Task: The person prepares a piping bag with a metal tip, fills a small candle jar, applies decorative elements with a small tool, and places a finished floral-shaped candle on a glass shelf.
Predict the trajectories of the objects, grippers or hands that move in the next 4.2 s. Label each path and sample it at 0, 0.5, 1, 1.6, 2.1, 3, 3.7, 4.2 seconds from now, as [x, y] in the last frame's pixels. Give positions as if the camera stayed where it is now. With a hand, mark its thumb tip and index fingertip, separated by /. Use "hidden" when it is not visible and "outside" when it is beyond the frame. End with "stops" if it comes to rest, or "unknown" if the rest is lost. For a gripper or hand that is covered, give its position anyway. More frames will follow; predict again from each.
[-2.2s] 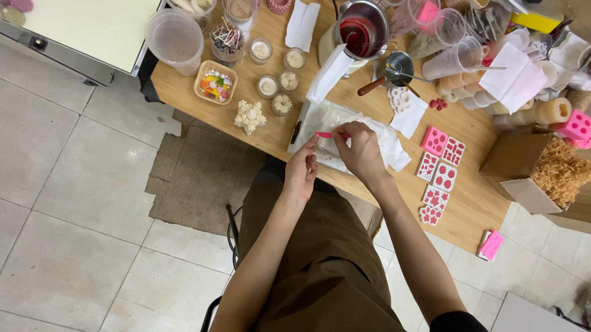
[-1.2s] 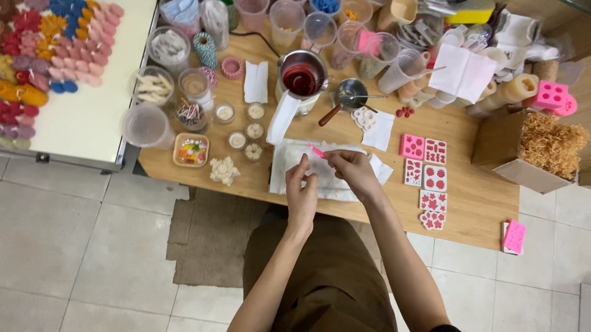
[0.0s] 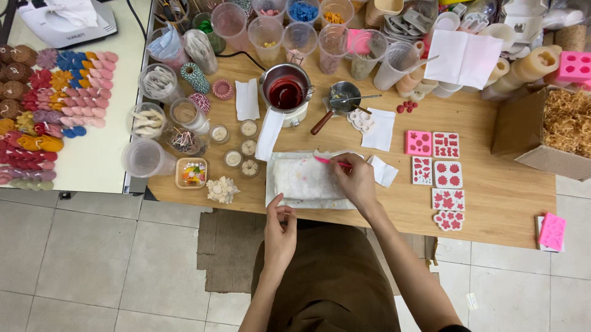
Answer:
right hand: [334, 163]/[335, 161] [334, 159]/[336, 162] [328, 163]/[330, 166] [323, 166]/[327, 168] [334, 159]/[337, 160] [337, 158]/[336, 158] [330, 162]/[333, 162] [325, 170]/[329, 170]

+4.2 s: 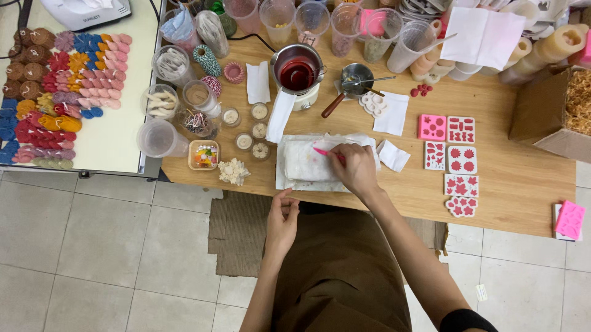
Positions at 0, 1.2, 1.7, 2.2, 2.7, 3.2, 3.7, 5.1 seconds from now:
small pink plastic spatula: [325, 153] [400, 116] [385, 110] stops
white floral-shaped candle: [233, 172] [233, 172] [233, 172] [233, 172] [233, 172] [228, 174] [230, 173] [226, 156]
left hand: [295, 203]/[290, 190] [291, 215]/[290, 205] [271, 206]/[269, 200] [246, 186]/[212, 184] [238, 185]/[208, 180] [234, 184]/[206, 175] [241, 180]/[205, 172] [239, 171]/[186, 138]
right hand: [330, 154]/[334, 155] [405, 121]/[398, 124] [383, 143]/[393, 131] [376, 148]/[386, 148] [360, 154]/[366, 144] [270, 205]/[266, 185] [262, 230]/[258, 209] [264, 202]/[265, 166]

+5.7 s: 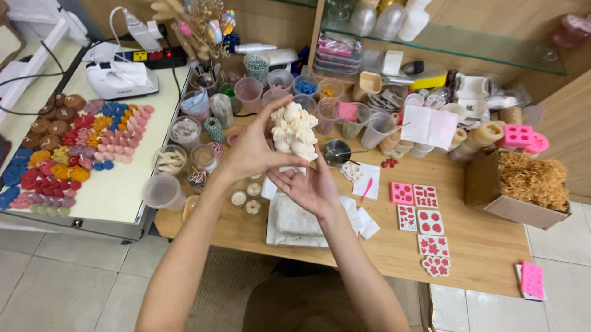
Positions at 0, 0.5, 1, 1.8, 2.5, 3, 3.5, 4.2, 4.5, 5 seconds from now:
white floral-shaped candle: [294, 134] [329, 73] [349, 60] [391, 44] [399, 53] [371, 114] [367, 123] [350, 112] [360, 101] [396, 47]
left hand: [302, 164]/[292, 97] [343, 101]/[341, 44] [363, 88]/[352, 20] [350, 81]/[330, 16] [375, 98]/[332, 26] [390, 149]/[371, 82] [372, 148]/[353, 112] [364, 128]/[347, 77] [376, 109]/[360, 57] [410, 58]/[395, 9]
right hand: [317, 147]/[285, 147] [360, 107]/[311, 103] [371, 94]/[328, 91] [398, 82]/[366, 70] [414, 89]/[386, 69] [379, 139]/[352, 123] [372, 146]/[351, 134] [359, 138]/[334, 127] [370, 127]/[345, 117] [415, 89]/[380, 86]

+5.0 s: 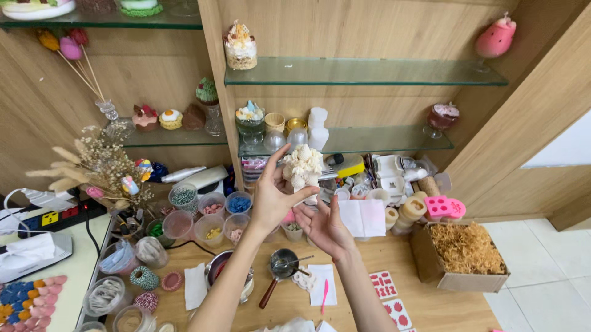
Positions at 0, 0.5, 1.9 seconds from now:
white floral-shaped candle: [303, 170] [292, 55] [277, 43]
left hand: [315, 190]/[289, 143] [308, 65]/[275, 42] [291, 52]/[264, 36]
right hand: [336, 194]/[304, 192] [352, 140]/[334, 134] [356, 96]/[336, 97]

